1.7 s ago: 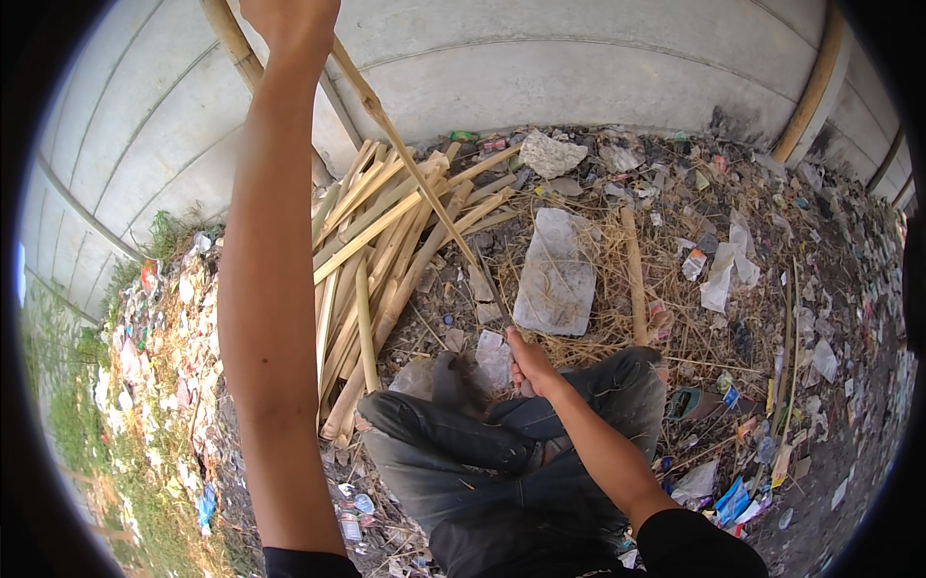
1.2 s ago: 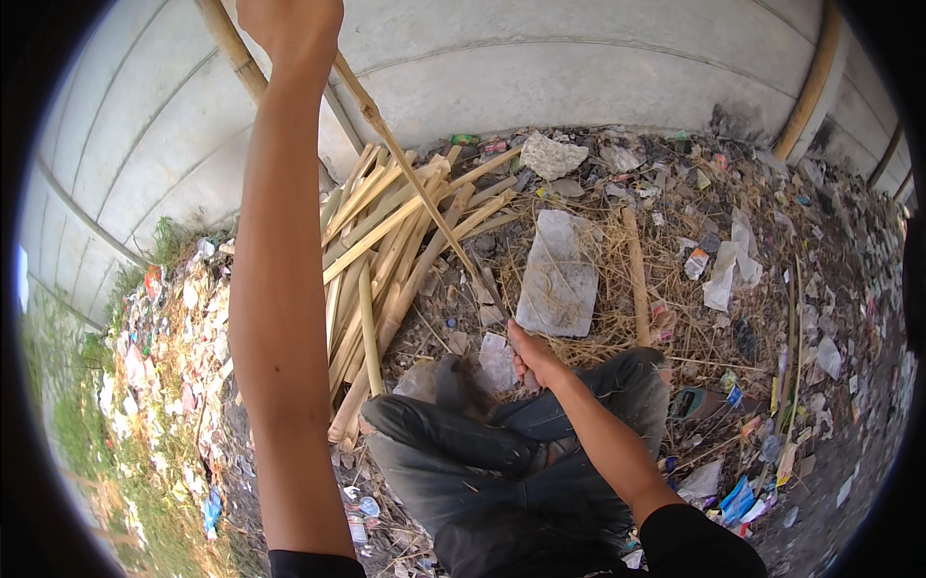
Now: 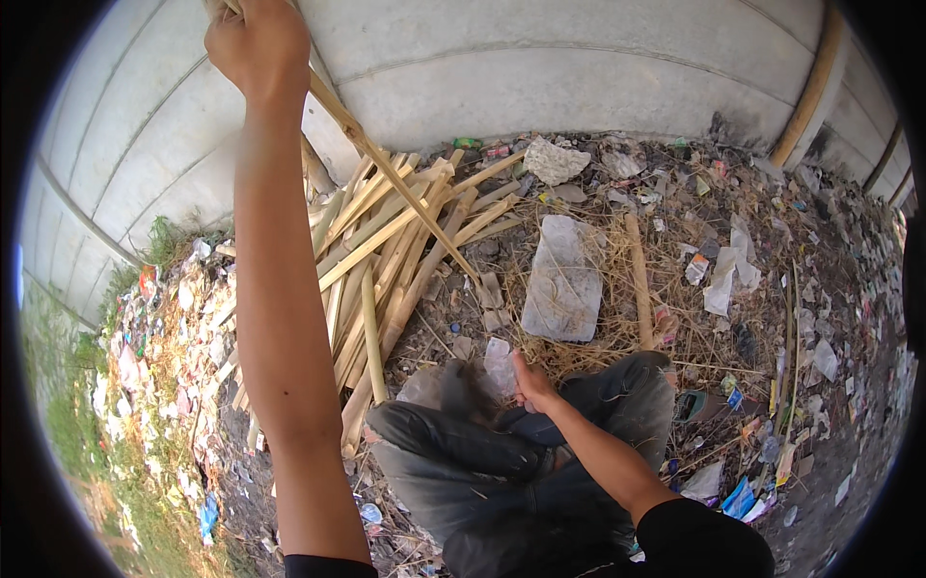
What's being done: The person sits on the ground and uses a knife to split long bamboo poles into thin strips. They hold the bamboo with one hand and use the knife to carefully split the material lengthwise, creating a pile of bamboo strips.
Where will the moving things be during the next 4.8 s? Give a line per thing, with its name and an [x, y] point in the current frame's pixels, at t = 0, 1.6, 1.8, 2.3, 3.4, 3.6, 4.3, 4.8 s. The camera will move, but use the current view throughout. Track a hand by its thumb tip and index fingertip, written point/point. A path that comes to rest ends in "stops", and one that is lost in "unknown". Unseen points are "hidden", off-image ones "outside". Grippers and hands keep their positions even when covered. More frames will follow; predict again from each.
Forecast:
long machete knife: [511, 332] [559, 186] [511, 328] [503, 301] [507, 301] [499, 297] [523, 227] [518, 269]
long split bamboo strip: [369, 149] [362, 157] [370, 150] [366, 155] [339, 165] [336, 168] [352, 160] [357, 151]
left hand: outside/[271, 2] outside/[265, 8] outside/[270, 3] outside/[246, 17] [206, 28]/[220, 40] [203, 35]/[216, 48] [223, 10]/[236, 20] outside/[254, 7]
right hand: [515, 345]/[514, 377] [532, 305]/[512, 334] [515, 355]/[514, 386] [513, 342]/[506, 369] [511, 343]/[507, 369] [511, 328]/[510, 361] [528, 306]/[515, 341] [527, 318]/[519, 352]

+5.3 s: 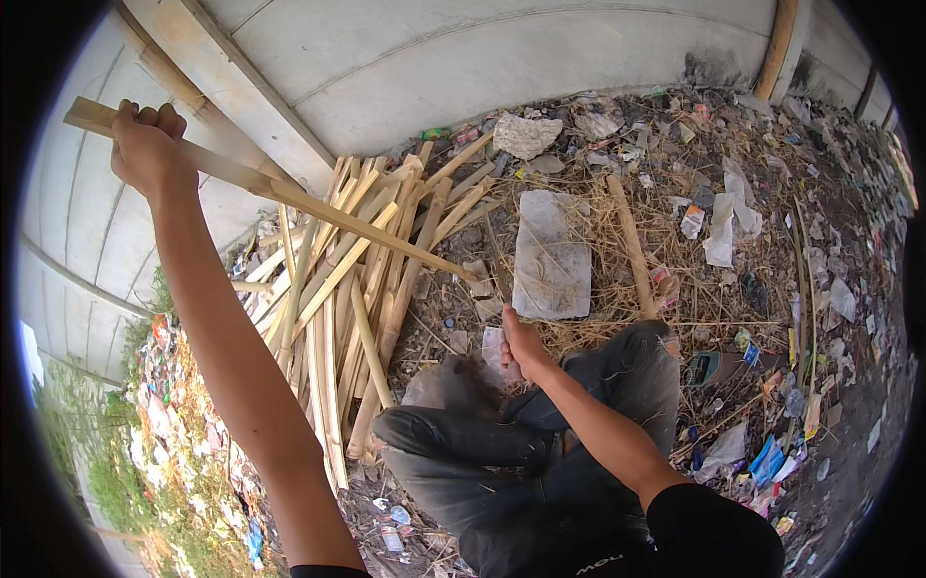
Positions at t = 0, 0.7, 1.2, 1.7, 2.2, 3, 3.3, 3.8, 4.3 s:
long machete knife: [499, 277] [486, 246] [493, 273] [491, 313] [497, 311] [517, 121] [461, 258] [450, 233] [569, 99]
long split bamboo strip: [285, 194] [288, 193] [288, 192] [275, 202] [279, 203] [331, 146] [341, 129] [350, 132] [341, 136]
left hand: [133, 102]/[145, 105] [134, 97]/[146, 100] [133, 102]/[146, 103] [125, 120]/[136, 121] [119, 134]/[131, 130] outside/[215, 12] outside outside outside
right hand: [509, 303]/[505, 335] [499, 302]/[494, 333] [500, 310]/[501, 343] [498, 344]/[502, 374] [500, 344]/[509, 373] [485, 254]/[469, 293] [494, 299]/[501, 339] [512, 294]/[511, 341] [565, 284]/[529, 321]

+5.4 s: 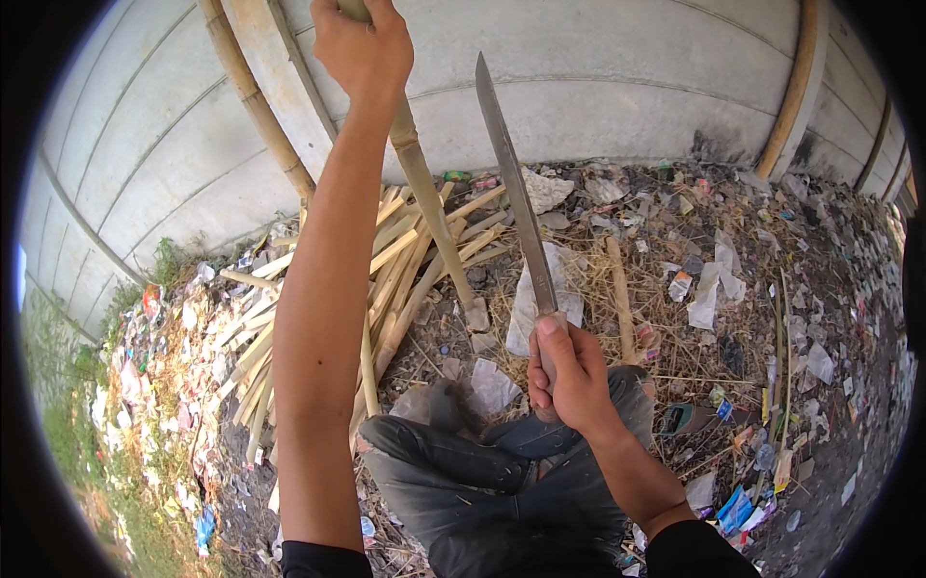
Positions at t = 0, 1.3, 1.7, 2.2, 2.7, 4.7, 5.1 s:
long machete knife: [522, 217] [476, 229] [516, 176] [616, 154] [509, 169] [455, 217] [627, 147]
left hand: outside outside/[361, 9] outside/[363, 14] outside/[366, 13] outside/[361, 18] outside/[353, 23] [344, 2]/[344, 31]
right hand: [546, 319]/[536, 358] [553, 272]/[522, 338] [557, 284]/[528, 342] [630, 269]/[566, 321] [589, 280]/[539, 331] [537, 292]/[509, 342] [632, 248]/[575, 311]

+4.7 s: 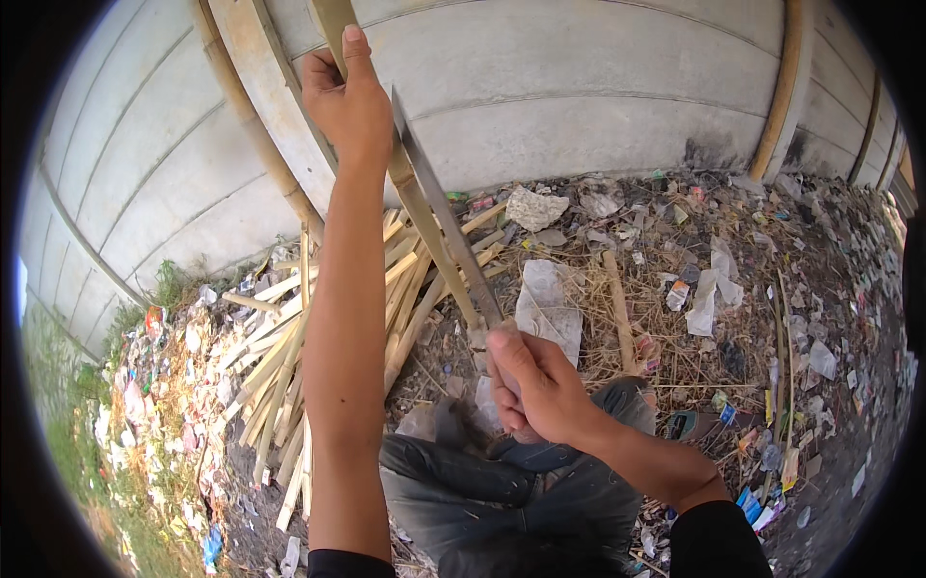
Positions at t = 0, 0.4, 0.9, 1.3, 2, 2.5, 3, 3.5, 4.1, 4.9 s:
long machete knife: [457, 246] [616, 174] [516, 299] [629, 188] [689, 215] [682, 197] [519, 198] [500, 273] [566, 204] [454, 214]
long split bamboo strip: [408, 191] [404, 191] [387, 195] [419, 193] [422, 189] [417, 193] [411, 189] [407, 186] [408, 190] [371, 208]
left hand: [357, 29]/[352, 54] [343, 34]/[344, 62] [315, 40]/[328, 64] [359, 24]/[358, 57] [365, 17]/[363, 29] [359, 20]/[358, 38] [358, 26]/[350, 54] [351, 27]/[346, 54] [348, 27]/[347, 55] [285, 64]/[291, 87]
right hand: [536, 314]/[511, 361] [623, 270]/[572, 331] [541, 357]/[531, 392] [588, 311]/[547, 353] [618, 319]/[564, 343] [659, 285]/[570, 311] [537, 274]/[510, 331] [527, 311]/[514, 356] [608, 284]/[557, 350] [472, 339]/[474, 366]

